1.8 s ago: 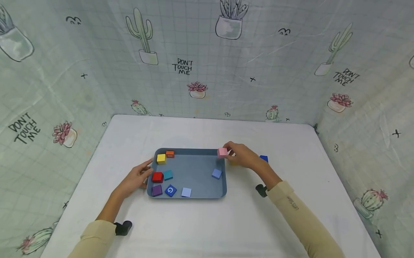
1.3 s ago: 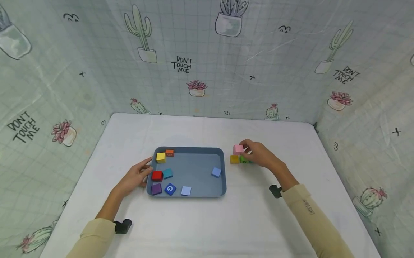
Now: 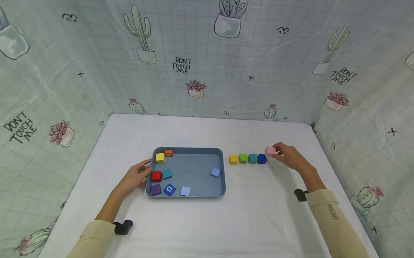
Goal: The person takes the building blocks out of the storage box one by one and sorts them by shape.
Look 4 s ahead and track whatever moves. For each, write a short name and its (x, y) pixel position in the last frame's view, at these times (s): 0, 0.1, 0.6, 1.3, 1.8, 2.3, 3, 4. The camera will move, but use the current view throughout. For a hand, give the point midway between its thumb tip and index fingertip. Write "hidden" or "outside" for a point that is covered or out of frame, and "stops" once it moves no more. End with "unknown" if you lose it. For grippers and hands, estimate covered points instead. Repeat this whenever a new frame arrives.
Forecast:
right hand: (271, 153) (273, 153) (274, 158) (271, 160) (269, 154) (242, 154) (213, 168) (212, 173)

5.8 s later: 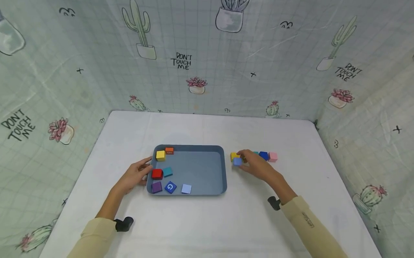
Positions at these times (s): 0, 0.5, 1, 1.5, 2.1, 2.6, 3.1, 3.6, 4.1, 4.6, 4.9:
light blue square tile: (237, 162) (236, 173) stops
light blue square tile: (186, 188) (186, 188) (186, 188) (186, 188) (186, 188) (186, 188) (186, 188) (186, 188) (185, 189) (189, 185) (196, 177)
right hand: (237, 163) (236, 175) (235, 175) (224, 169) (202, 176) (191, 183) (186, 186) (184, 188) (183, 191) (188, 187) (195, 180)

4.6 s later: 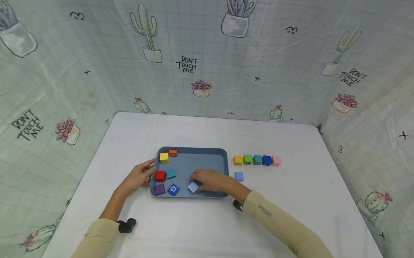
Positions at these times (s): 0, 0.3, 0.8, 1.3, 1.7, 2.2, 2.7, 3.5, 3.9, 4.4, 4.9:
light blue square tile: (193, 187) (200, 180) (215, 174) (226, 172) (235, 172) (250, 171) (250, 176) stops
right hand: (191, 189) (199, 182) (214, 177) (225, 175) (235, 175) (249, 173) (249, 177) (245, 176) (236, 172) (222, 171) (207, 174)

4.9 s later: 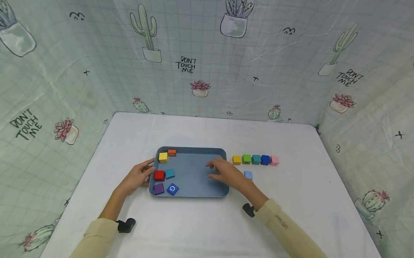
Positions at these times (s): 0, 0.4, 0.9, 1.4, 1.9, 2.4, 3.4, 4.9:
dark blue tile with letter G: (173, 189) (173, 189) (173, 189) (173, 189) (173, 189) (173, 189) (172, 190) (186, 182)
right hand: (206, 173) (198, 174) (192, 178) (187, 181) (182, 185) (177, 189) (172, 190) (186, 183)

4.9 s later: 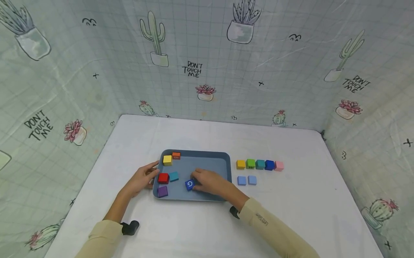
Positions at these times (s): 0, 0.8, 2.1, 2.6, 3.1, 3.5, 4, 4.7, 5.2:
dark blue tile with letter G: (190, 185) (202, 184) (217, 178) (223, 177) (229, 177) (236, 177) (247, 176) (262, 176) (264, 179)
right hand: (190, 185) (202, 184) (218, 180) (225, 179) (231, 180) (237, 180) (248, 179) (263, 179) (265, 181)

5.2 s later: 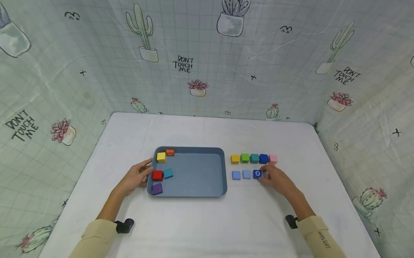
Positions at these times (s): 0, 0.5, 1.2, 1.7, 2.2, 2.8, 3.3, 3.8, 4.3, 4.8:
right hand: (259, 176) (258, 177) (256, 173) (249, 170) (238, 165) (223, 164) (209, 165) (197, 165) (188, 164) (182, 167)

